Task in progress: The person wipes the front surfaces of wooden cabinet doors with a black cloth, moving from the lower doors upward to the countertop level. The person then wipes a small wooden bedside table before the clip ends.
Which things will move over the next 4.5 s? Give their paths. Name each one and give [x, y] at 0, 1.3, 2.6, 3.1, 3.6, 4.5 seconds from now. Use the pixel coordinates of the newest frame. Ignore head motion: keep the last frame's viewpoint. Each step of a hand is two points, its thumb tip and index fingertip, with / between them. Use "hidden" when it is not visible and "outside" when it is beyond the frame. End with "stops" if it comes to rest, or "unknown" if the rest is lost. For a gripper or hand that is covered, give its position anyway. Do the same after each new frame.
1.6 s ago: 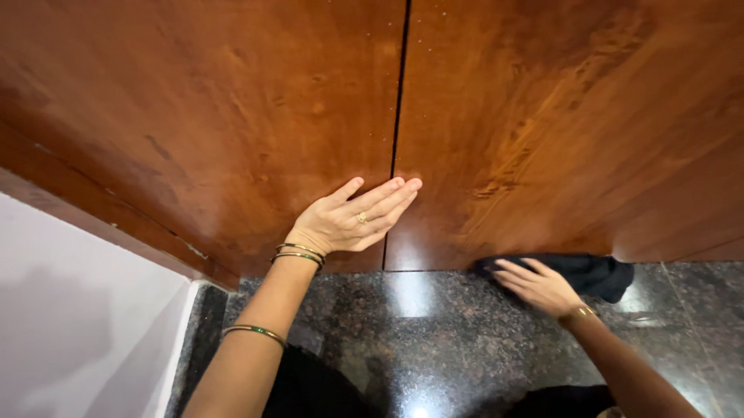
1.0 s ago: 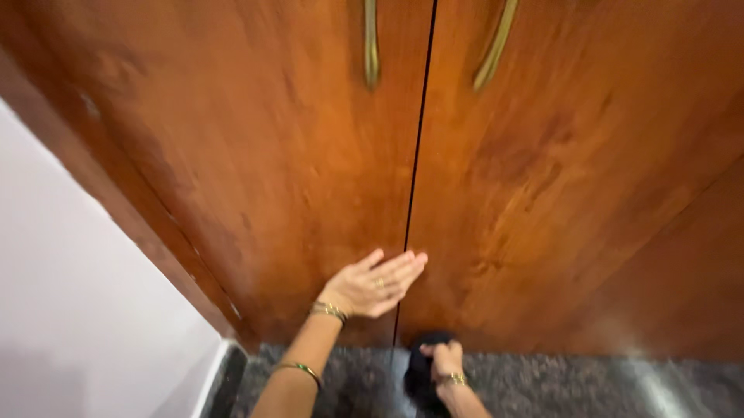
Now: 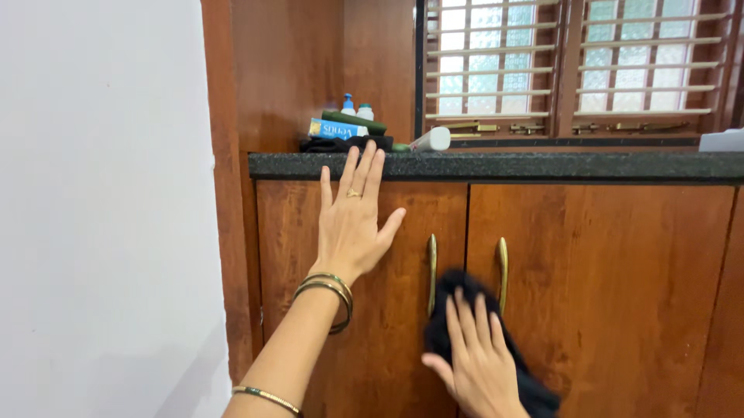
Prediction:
black cloth: [479, 343] [389, 236] [359, 302] [407, 308] [369, 290] [398, 339]
left hand: [401, 211]/[378, 150] [243, 170]/[271, 130] [260, 176]/[265, 134] [299, 198]/[259, 128] [315, 207]/[261, 129] [310, 223]/[257, 139]
right hand: [422, 356]/[453, 300] [296, 229]/[276, 178] [298, 273]/[285, 227] [353, 279]/[391, 244] [335, 241]/[373, 201] [391, 309]/[401, 280]

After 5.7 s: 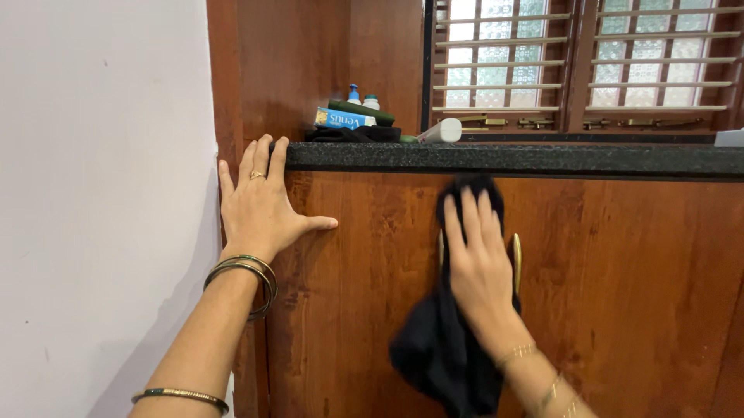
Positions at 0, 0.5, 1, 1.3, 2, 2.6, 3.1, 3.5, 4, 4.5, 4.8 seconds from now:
black cloth: [453, 308] [464, 312] [455, 268] [376, 275] [296, 295] [258, 329] [254, 410] outside [351, 325] [328, 282] [297, 388]
left hand: [335, 228]/[279, 140] [336, 225]/[281, 135] [267, 210]/[284, 136] [262, 214]/[280, 132] [234, 211]/[265, 136] [226, 242]/[233, 179] [225, 318]/[234, 237] [221, 289]/[219, 244] [231, 249]/[223, 192] [234, 271]/[239, 196] [235, 274]/[240, 196]
right hand: [459, 242]/[452, 202] [475, 266]/[458, 234] [364, 226]/[343, 185] [285, 226]/[278, 179] [278, 230]/[258, 193] [253, 270]/[248, 254] [244, 367]/[237, 337] outside [325, 256]/[318, 220] [312, 223]/[273, 194] [265, 360]/[273, 309]

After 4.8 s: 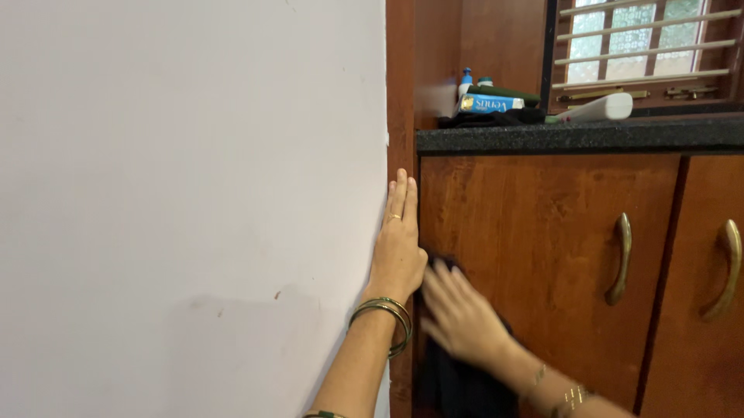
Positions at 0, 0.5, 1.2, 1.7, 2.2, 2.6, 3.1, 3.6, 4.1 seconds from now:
black cloth: [456, 354] [465, 256] [460, 275] [558, 337] [589, 352] [576, 341] [578, 326] [615, 313] [688, 317]
left hand: [402, 248]/[409, 177] [403, 247]/[413, 177] [406, 238]/[410, 178] [501, 272]/[495, 233] [575, 336]/[560, 291] [555, 300]/[557, 251] [559, 278]/[570, 249] [632, 272]/[632, 228] [637, 249]/[628, 217]
right hand: [422, 327]/[426, 282] [451, 209]/[440, 175] [438, 230]/[435, 191] [541, 297]/[574, 256] [635, 401]/[606, 370] [693, 410]/[659, 373] outside [713, 266]/outside [707, 263]/outside

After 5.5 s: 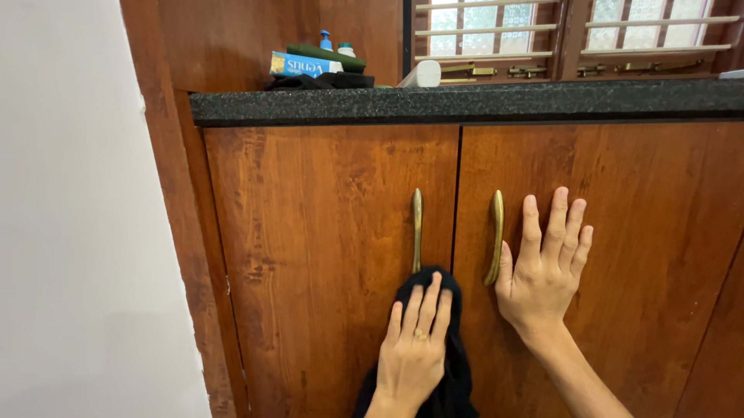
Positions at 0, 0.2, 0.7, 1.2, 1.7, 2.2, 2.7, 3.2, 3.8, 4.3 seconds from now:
black cloth: [424, 354] [453, 292] [413, 378] [399, 318] [385, 386] [400, 375] [398, 417] outside [386, 343] [310, 372]
left hand: [437, 321]/[443, 280] [449, 230]/[447, 179] [430, 351]/[436, 316] [421, 275]/[389, 217] [410, 354]/[382, 306] [425, 349]/[397, 296] [411, 384]/[397, 339] [426, 379]/[428, 347] [405, 301]/[371, 269] [315, 315]/[277, 292]
right hand: [503, 240]/[532, 198] [504, 241]/[531, 199] [505, 255]/[524, 216] [458, 328]/[496, 292] [436, 326]/[472, 292] [449, 347]/[472, 313] [422, 385]/[417, 373] [443, 376]/[437, 364] [408, 383]/[409, 362] [362, 378]/[365, 343]

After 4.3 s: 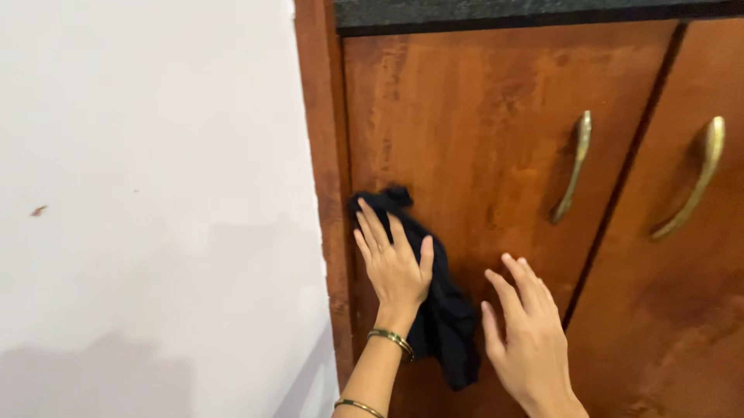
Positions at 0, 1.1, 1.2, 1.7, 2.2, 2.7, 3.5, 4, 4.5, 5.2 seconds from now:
black cloth: [424, 290] [346, 226] [353, 255] [359, 359] [352, 369] [374, 308] [419, 288] [451, 308] [456, 376] [464, 381]
left hand: [430, 237]/[391, 211] [331, 167]/[319, 123] [336, 207]/[327, 167] [348, 320]/[347, 294] [369, 323]/[353, 300] [398, 264]/[374, 239] [468, 265]/[466, 238] [497, 282]/[492, 253] [517, 376]/[531, 352] [515, 386]/[531, 362]
right hand: [488, 304]/[494, 271] [426, 247]/[434, 205] [438, 249]/[443, 205] [455, 284]/[456, 243] [460, 287]/[459, 247] [460, 284]/[460, 246] [565, 315]/[638, 281] [566, 314]/[623, 280] [603, 321]/[604, 293] [604, 331]/[610, 311]

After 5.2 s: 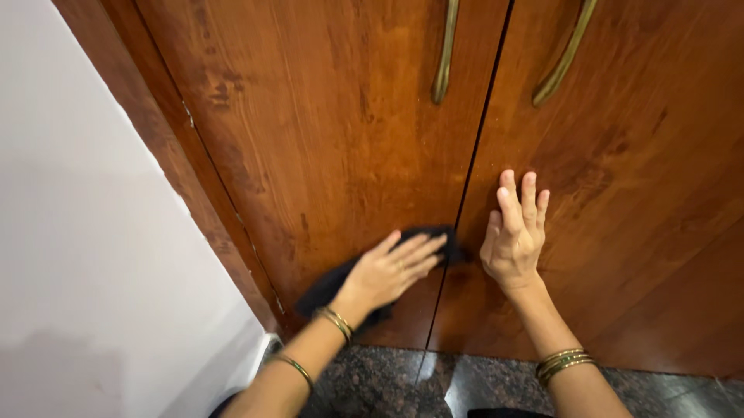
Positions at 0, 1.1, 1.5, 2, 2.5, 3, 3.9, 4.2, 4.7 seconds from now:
black cloth: [378, 276] [313, 271] [328, 334] [304, 283] [327, 264] [342, 292] [406, 302] [454, 317] [415, 346]
left hand: [425, 273]/[439, 250] [311, 226]/[279, 215] [336, 299]/[309, 297] [335, 256]/[317, 241] [366, 255]/[366, 235] [369, 298]/[395, 282] [392, 324]/[416, 305] [421, 339]/[424, 306] [286, 307]/[256, 261]
right hand: [502, 211]/[505, 191] [420, 282]/[410, 262] [412, 294]/[407, 282] [418, 303]/[415, 291] [440, 306]/[439, 293] [458, 308]/[457, 297] [438, 333]/[437, 322] [426, 320]/[438, 298] [412, 335]/[383, 318]

